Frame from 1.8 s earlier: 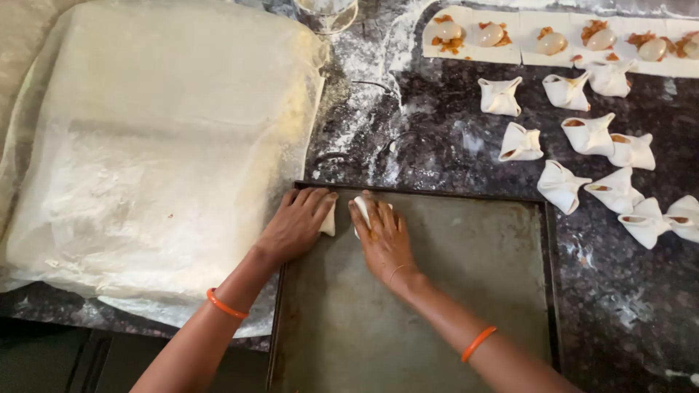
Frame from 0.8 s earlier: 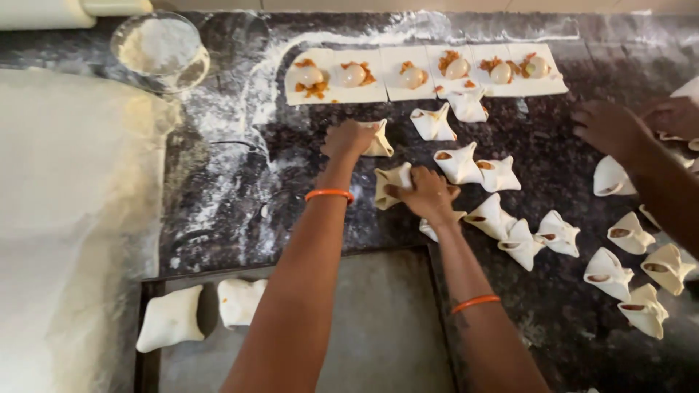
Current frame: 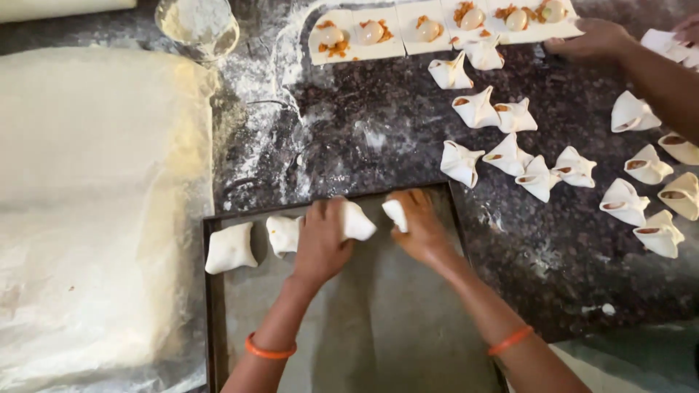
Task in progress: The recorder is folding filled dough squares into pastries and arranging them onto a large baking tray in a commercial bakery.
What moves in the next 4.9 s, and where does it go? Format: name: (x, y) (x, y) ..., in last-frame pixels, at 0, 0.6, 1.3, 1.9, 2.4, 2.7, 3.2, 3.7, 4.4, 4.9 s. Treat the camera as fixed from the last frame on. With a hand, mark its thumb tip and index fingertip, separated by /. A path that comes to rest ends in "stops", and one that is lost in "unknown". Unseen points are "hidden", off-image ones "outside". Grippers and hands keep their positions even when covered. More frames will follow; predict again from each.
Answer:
folded dough pastry: (283, 235) (283, 235) (271, 249) (263, 256) stops
folded dough pastry: (355, 222) (316, 215) (315, 243) stops
folded dough pastry: (395, 214) (369, 238) stops
folded dough pastry: (460, 163) (445, 160) (418, 212) (411, 211) (413, 231) stops
folded dough pastry: (450, 72) (450, 72) (450, 72) (450, 72) (375, 100) (281, 195) (196, 353) (210, 357) stops
folded dough pastry: (484, 53) (484, 53) (484, 53) (484, 53) (484, 53) (475, 47) (324, 283) (287, 311) (257, 329) (257, 329)
folded dough pastry: (476, 108) (476, 108) (476, 108) (476, 108) (476, 108) (476, 108) (476, 108) (476, 108) (448, 122) (353, 313)
left hand: (352, 235)/(340, 197) (365, 244)/(361, 198) (275, 266)/(270, 230) (404, 208)/(398, 169) (363, 70)/(390, 80) (284, 202)/(286, 177) (203, 380)/(194, 321) (296, 337)/(266, 302) (375, 301)/(346, 270) (362, 322)/(346, 285)
right hand: (394, 226)/(388, 199) (449, 162)/(454, 137) (424, 235)/(407, 200) (443, 110)/(448, 85) (421, 52)/(436, 24) (463, 63)/(479, 37) (334, 275)/(312, 264) (375, 327)/(372, 290) (442, 136)/(447, 108) (462, 259)/(469, 228)

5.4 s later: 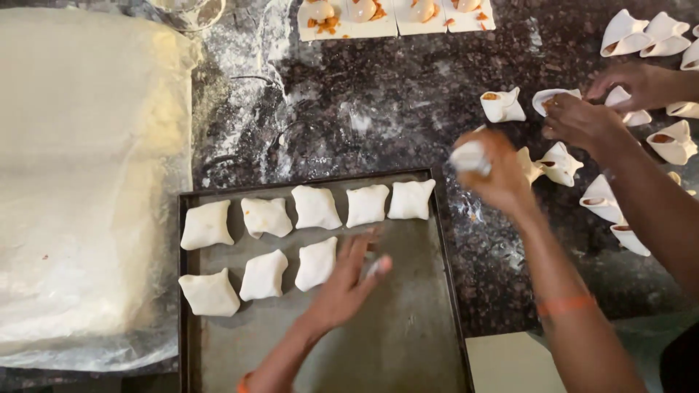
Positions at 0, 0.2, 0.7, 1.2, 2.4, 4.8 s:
folded dough pastry: (470, 158) (384, 249) (369, 227) (368, 241) stops
folded dough pastry: (502, 106) (502, 106) (488, 93) (418, 212) outside outside
folded dough pastry: (528, 167) (528, 167) (528, 167) (519, 150) (226, 359) (670, 280)
folded dough pastry: (560, 164) (560, 164) (560, 164) (560, 164) (454, 288) (628, 273)
left hand: (393, 272)/(380, 229) (381, 237)/(389, 224) (400, 254)/(389, 211) (425, 214)/(415, 187) (218, 370)/(232, 321) unknown
right hand: (462, 175)/(460, 147) (402, 255)/(394, 212) (476, 109)/(492, 85) (498, 183)/(507, 148) (474, 286)/(457, 258) unknown

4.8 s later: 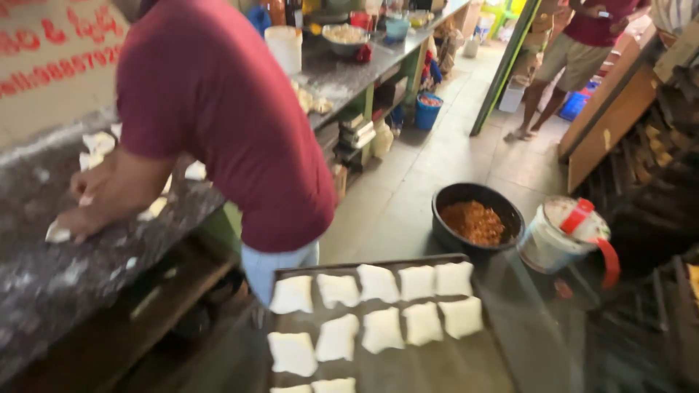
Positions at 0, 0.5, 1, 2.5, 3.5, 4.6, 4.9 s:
dark metal baking tray: hidden hidden (400, 137) (336, 87) stops
folded dough pastry: hidden (321, 104) (321, 104) (303, 128) (345, 88) (337, 95) (337, 95)
folded dough pastry: hidden (292, 98) (292, 98) (257, 133) (353, 82) stops
folded dough pastry: hidden (291, 115) (291, 115) (291, 115) (291, 115) (343, 47) (361, 75)
folded dough pastry: hidden (291, 115) (291, 115) (291, 115) (291, 115) (315, 100) (328, 101)

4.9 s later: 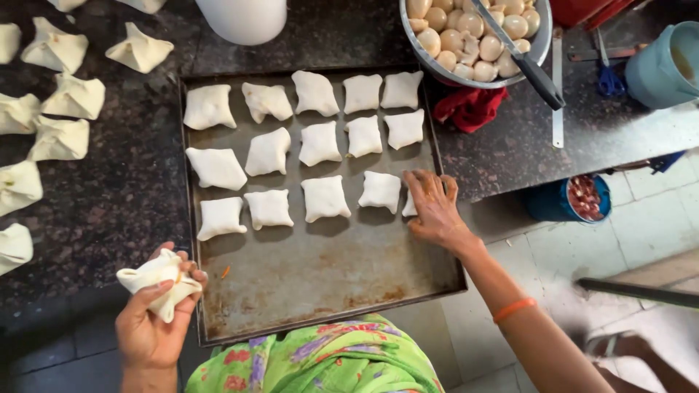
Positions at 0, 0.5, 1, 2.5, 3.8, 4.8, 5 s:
dark metal baking tray: (319, 199) (319, 199) (319, 199) (319, 199) (319, 199) (262, 245) (285, 286)
folded dough pastry: (380, 191) (372, 181) (341, 197) stops
folded dough pastry: (161, 282) (200, 270) (188, 286) stops
folded dough pastry: (13, 247) (13, 247) (13, 247) (253, 274) (260, 300) stops
folded dough pastry: (17, 186) (17, 186) (17, 186) (329, 250) (259, 308) stops
folded dough pastry: (60, 139) (60, 139) (60, 139) (60, 139) (387, 267) (308, 330) (308, 330)
folded dough pastry: (74, 96) (74, 96) (74, 96) (74, 96) (415, 273) (357, 333) (357, 333)
left hand: (161, 288)/(169, 250) (209, 289)/(194, 244) outside (243, 299)/(236, 245) (369, 293)/(375, 246) unknown
right hand: (419, 217)/(405, 176) (381, 207)/(378, 157) (99, 194)/(49, 155) (314, 284)/(276, 225) (425, 287)/(404, 255) (396, 321)/(375, 340) outside

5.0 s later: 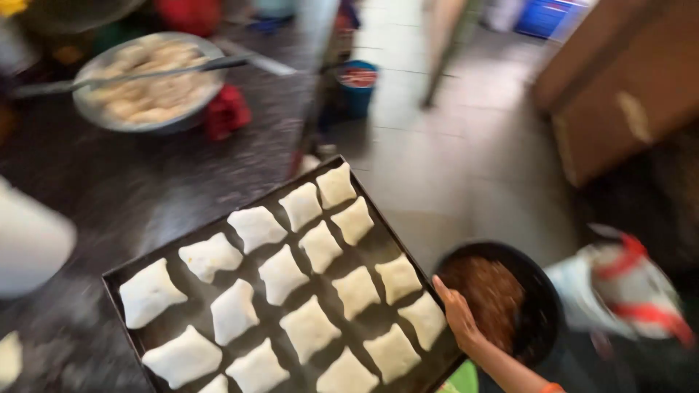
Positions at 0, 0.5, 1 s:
dark metal baking tray: (293, 317) outside outside
right hand: (437, 280)/(449, 306) outside outside

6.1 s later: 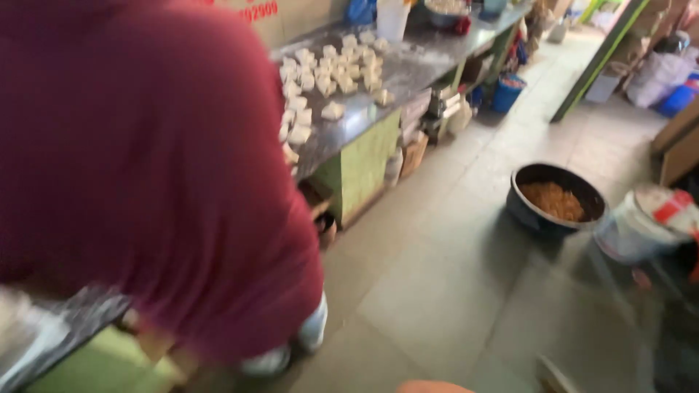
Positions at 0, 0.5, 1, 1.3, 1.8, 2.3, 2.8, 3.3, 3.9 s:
greyish metal baking tray: hidden hidden (468, 50) (423, 82) (410, 80) (397, 78) (385, 76) stops
white plastic filling tub: (393, 16) (393, 16) (393, 16) (393, 16) outside (337, 24) stops
folded dough pastry: hidden (320, 48) (320, 48) (320, 48) (320, 48) (320, 48) (320, 48) (312, 71) (340, 31)

